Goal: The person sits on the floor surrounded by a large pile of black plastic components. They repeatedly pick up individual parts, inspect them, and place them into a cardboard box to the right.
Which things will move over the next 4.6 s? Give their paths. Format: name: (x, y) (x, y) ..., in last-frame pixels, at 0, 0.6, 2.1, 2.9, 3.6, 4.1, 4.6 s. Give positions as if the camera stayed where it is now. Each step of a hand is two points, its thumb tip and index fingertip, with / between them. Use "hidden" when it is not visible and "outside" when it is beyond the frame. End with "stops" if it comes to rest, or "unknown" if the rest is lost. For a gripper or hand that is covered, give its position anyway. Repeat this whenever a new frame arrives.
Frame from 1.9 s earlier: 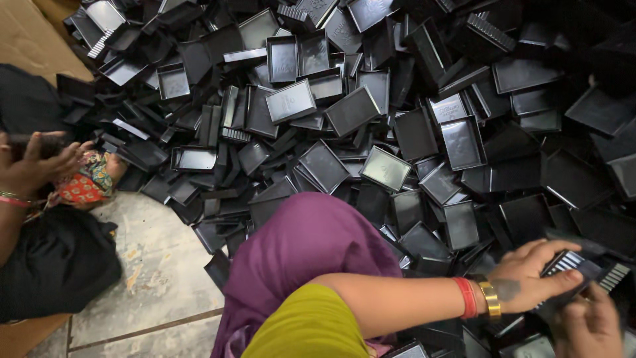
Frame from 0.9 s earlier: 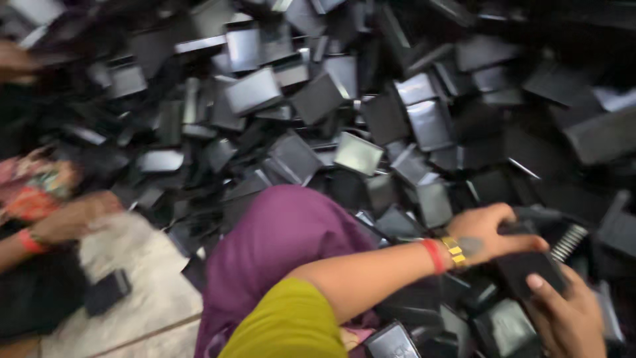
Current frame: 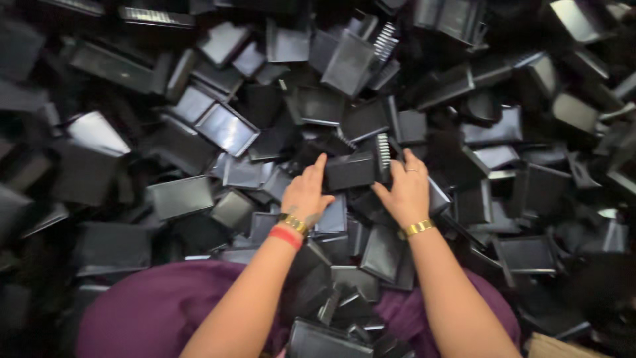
black rectangular plastic case: (350, 172) (330, 154) (349, 191) (356, 193) (356, 192) (391, 214) hidden
black ribbed plastic shell: (386, 159) (462, 129) hidden hidden hidden hidden hidden
left hand: (332, 199)/(320, 157) (311, 162)/(307, 148) (356, 206)/(348, 167) (357, 201)/(348, 163) (362, 206)/(352, 168) (387, 236)/(378, 203) (339, 220)/(350, 187)
right hand: (377, 186)/(393, 159) (435, 168)/(457, 154) (368, 202)/(358, 183) (377, 199)/(368, 182) (375, 200)/(365, 186) (427, 172)/(402, 191) (391, 177)/(397, 166)

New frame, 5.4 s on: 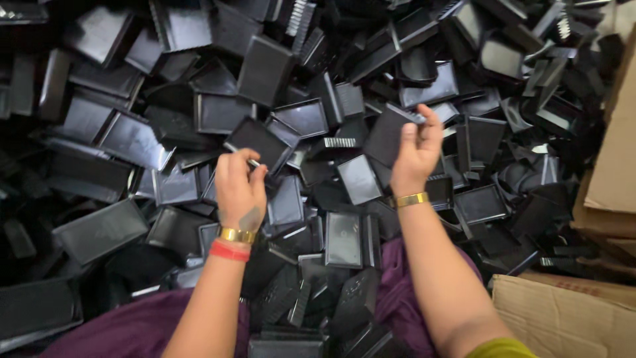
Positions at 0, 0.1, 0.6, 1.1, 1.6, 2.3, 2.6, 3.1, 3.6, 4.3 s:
shallow black plastic tray: (258, 145) (261, 151) (254, 146) (223, 177) hidden hidden hidden hidden hidden hidden
black embossed case with ribbed edge: hidden hidden hidden hidden (335, 144) (304, 177) (294, 192) (350, 280) stops
flat black plastic lid: hidden hidden hidden hidden hidden hidden hidden hidden (341, 166) (324, 186)
left hand: (261, 171)/(257, 159) (262, 176)/(264, 161) (280, 181)/(264, 165) (213, 153)/(189, 134) (278, 197)/(260, 156) (306, 187)/(275, 147) (296, 175)/(274, 168) (272, 177)/(244, 136) (284, 204)/(269, 150) (269, 162)/(276, 149)
right hand: (404, 125)/(414, 108) (398, 126)/(403, 110) (338, 158)/(348, 122) (343, 151)/(351, 132) (329, 161)/(340, 139) (315, 180)/(310, 153) (306, 211)/(298, 184) (309, 183)/(313, 157) (361, 143)/(379, 124) (342, 172)/(334, 170)

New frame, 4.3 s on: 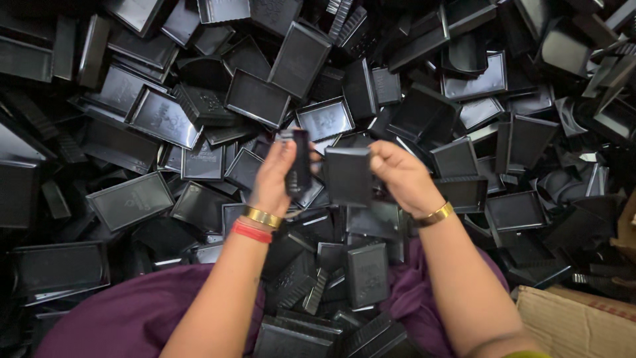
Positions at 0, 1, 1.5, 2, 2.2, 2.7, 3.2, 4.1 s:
black ribbed plastic shell: (296, 162) (312, 158) (320, 169) (325, 169) (319, 166) (380, 245) (377, 267) (377, 267)
flat black plastic lid: (349, 176) (328, 156) (336, 159) (336, 158) (327, 160) (383, 241) (344, 265) (344, 265)
black plastic case with ribbed edge: hidden hidden hidden hidden hidden hidden (356, 158) (337, 165)
left hand: (295, 146)/(303, 133) (319, 164)/(303, 124) (319, 171)/(302, 121) (319, 172)/(305, 124) (318, 168)/(305, 129) (356, 226)/(362, 218) (305, 185)/(300, 173) (329, 165)/(304, 132)
right hand: (369, 163)/(361, 160) (339, 180)/(337, 151) (359, 166)/(349, 149) (361, 160)/(348, 149) (344, 174)/(338, 153) (409, 138)/(381, 142) (349, 172)/(363, 156) (351, 169)/(344, 138)

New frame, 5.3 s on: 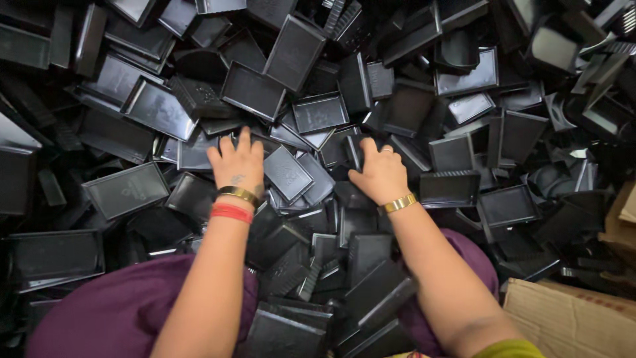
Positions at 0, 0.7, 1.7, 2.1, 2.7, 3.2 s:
shallow black plastic tray: hidden (302, 150) (309, 157) (336, 173) (319, 156) (311, 187)
black ribbed plastic shell: hidden hidden hidden (360, 163) (325, 148) (314, 184)
left hand: (255, 173)/(255, 145) (316, 160)/(299, 134) (316, 157)/(306, 136) (332, 189)/(344, 159) (318, 160)/(316, 151) (296, 156)/(281, 157)
right hand: (353, 175)/(366, 144) (360, 163)/(353, 154) (339, 160)/(343, 156) (386, 128)/(366, 123) (329, 166)/(328, 132) (315, 203)/(311, 175)

